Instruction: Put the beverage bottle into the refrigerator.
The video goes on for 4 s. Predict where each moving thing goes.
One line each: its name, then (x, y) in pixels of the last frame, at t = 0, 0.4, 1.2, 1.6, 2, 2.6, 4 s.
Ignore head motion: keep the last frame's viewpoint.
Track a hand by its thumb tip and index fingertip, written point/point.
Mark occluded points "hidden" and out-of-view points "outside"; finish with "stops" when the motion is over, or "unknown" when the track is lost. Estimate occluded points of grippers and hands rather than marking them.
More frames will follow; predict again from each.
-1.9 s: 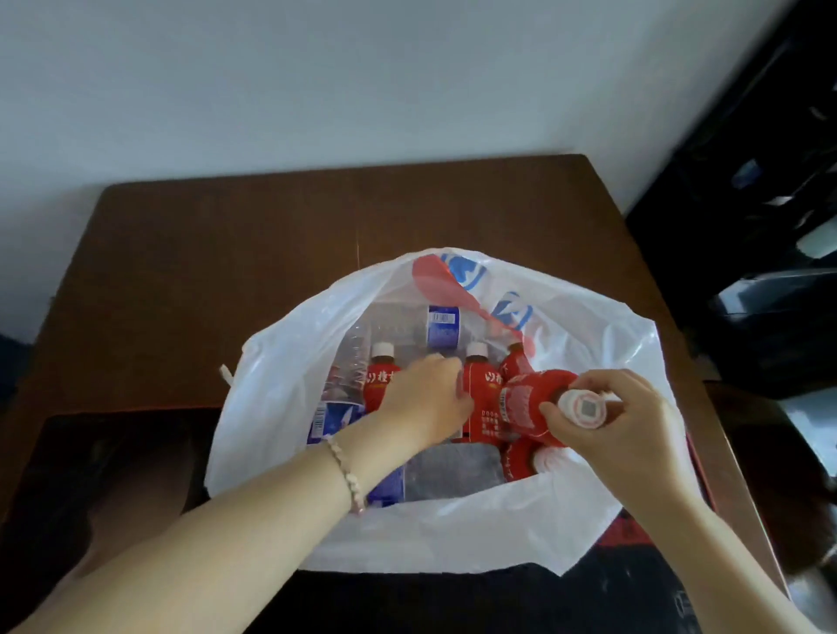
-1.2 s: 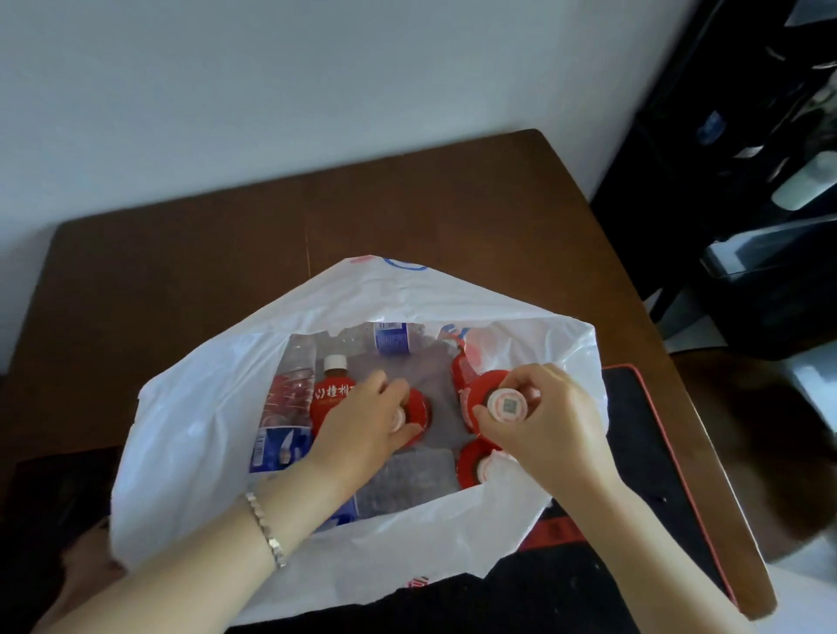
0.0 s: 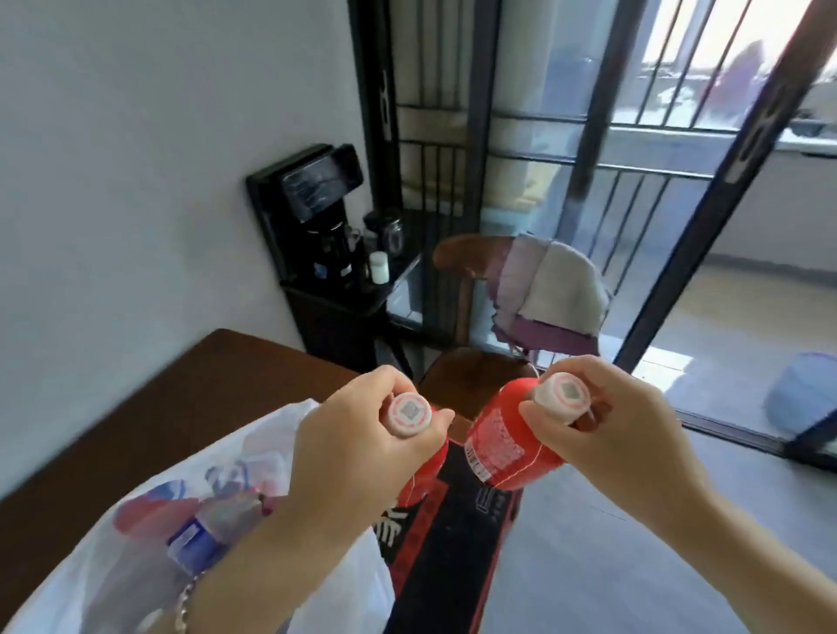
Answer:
red juice bottle with white cap: (513, 434) outside hidden hidden hidden hidden hidden
red juice bottle with white cap: (418, 457) outside hidden hidden hidden hidden hidden
left hand: (464, 422)/(423, 421) outside unknown
right hand: (513, 416)/(534, 399) outside unknown

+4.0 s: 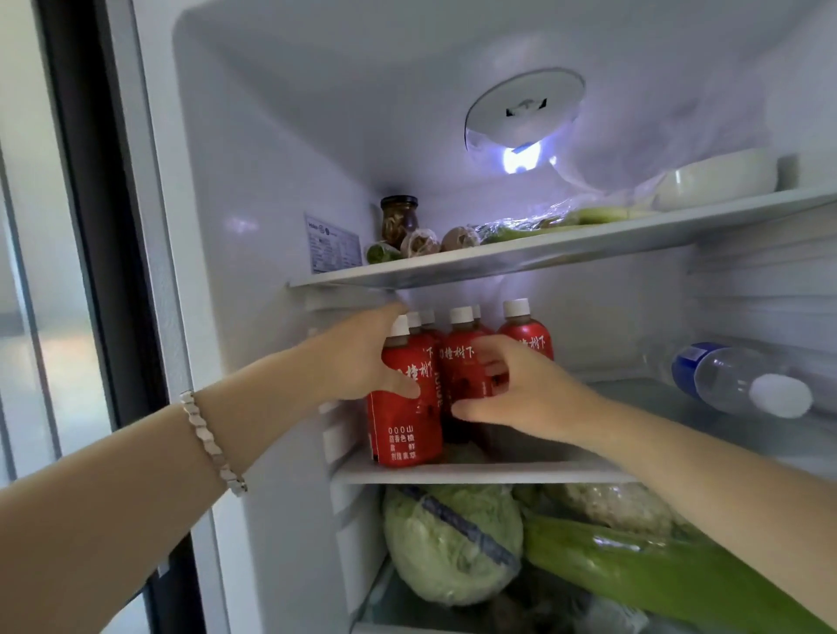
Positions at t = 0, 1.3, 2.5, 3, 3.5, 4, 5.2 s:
left hand: (428, 389)/(420, 316) (224, 614)/(248, 543) unknown
right hand: (442, 416)/(456, 347) outside unknown

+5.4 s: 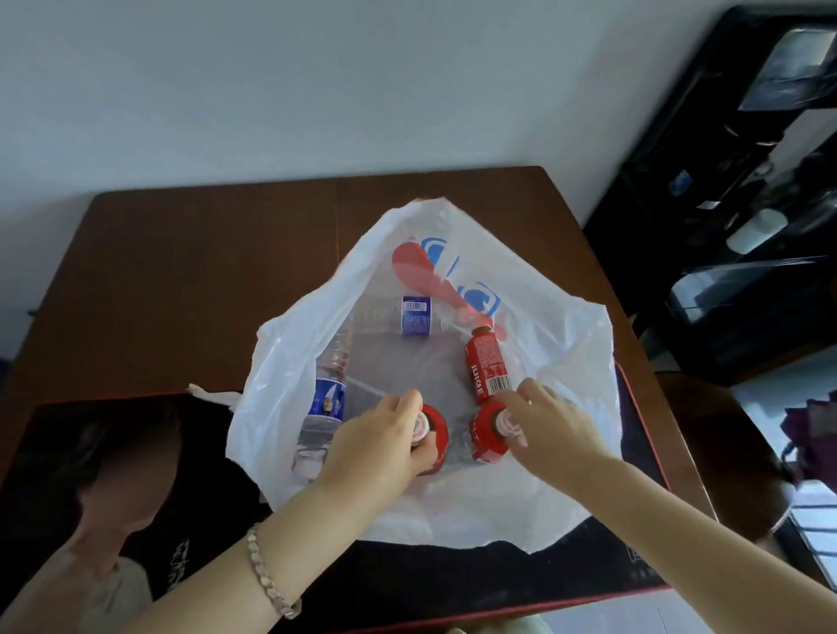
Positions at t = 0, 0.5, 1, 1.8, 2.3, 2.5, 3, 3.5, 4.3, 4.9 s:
red juice bottle with white cap: (426, 437) (431, 431) (432, 358) hidden hidden hidden hidden hidden hidden hidden
left hand: (440, 418)/(427, 387) (458, 414)/(424, 398) (463, 375)/(439, 335) unknown
right hand: (499, 424)/(494, 386) (477, 430)/(496, 401) (504, 408)/(544, 391) unknown

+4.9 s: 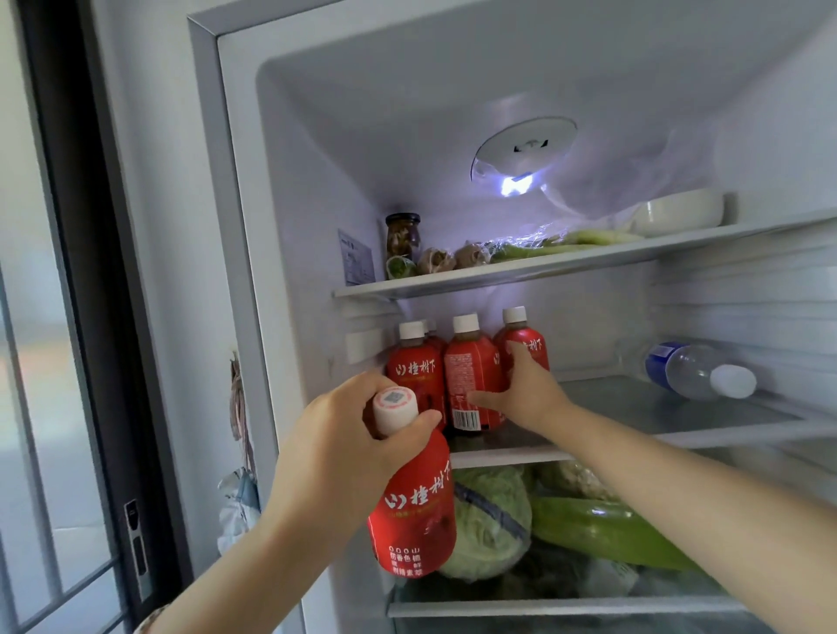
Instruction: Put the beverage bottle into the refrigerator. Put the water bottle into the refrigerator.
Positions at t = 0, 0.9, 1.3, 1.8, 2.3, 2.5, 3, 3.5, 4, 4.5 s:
red juice bottle with white cap: (411, 494) (539, 372) (532, 373) (533, 366) (533, 366) hidden hidden hidden hidden hidden
left hand: (442, 415)/(411, 410) (487, 428)/(481, 436) (483, 452)/(478, 479) (484, 455)/(472, 411) outside unknown
right hand: (460, 399)/(488, 344) (515, 387)/(534, 361) (506, 402)/(509, 357) (530, 446)/(542, 396) outside unknown

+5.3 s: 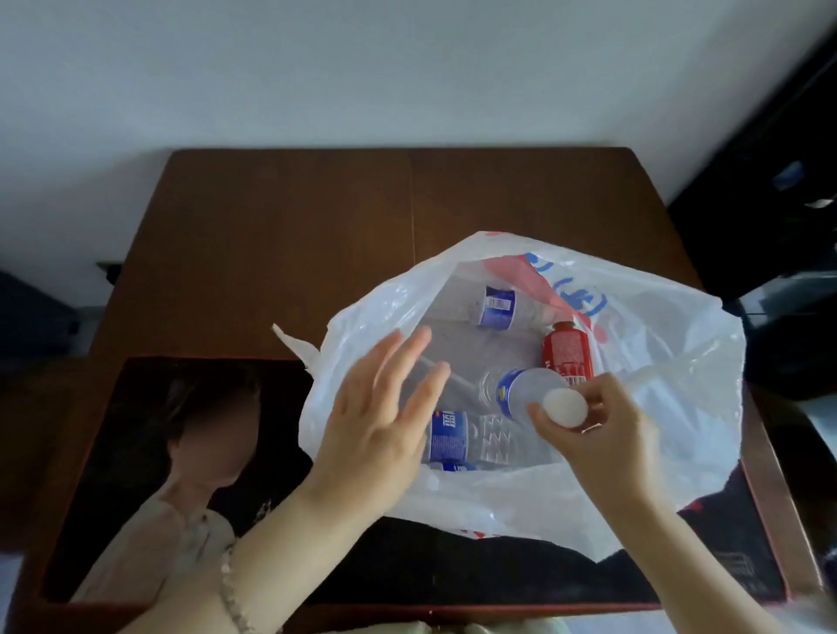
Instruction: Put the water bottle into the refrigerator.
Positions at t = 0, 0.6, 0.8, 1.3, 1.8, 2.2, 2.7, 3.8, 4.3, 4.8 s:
clear water bottle with blue label: (523, 392) (566, 391) (589, 383) (576, 366) (596, 414) hidden hidden hidden hidden hidden
clear water bottle with blue label: (468, 438) (501, 440) (517, 436) (507, 397) (512, 385) outside hidden hidden hidden hidden
left hand: (412, 404)/(437, 361) (456, 439)/(431, 438) (497, 407)/(458, 414) (529, 345)/(489, 335) (564, 371)/(502, 356) unknown
right hand: (524, 415)/(567, 407) (533, 400)/(578, 392) (539, 395)/(591, 390) (537, 336)/(585, 343) (604, 371)/(639, 386) unknown

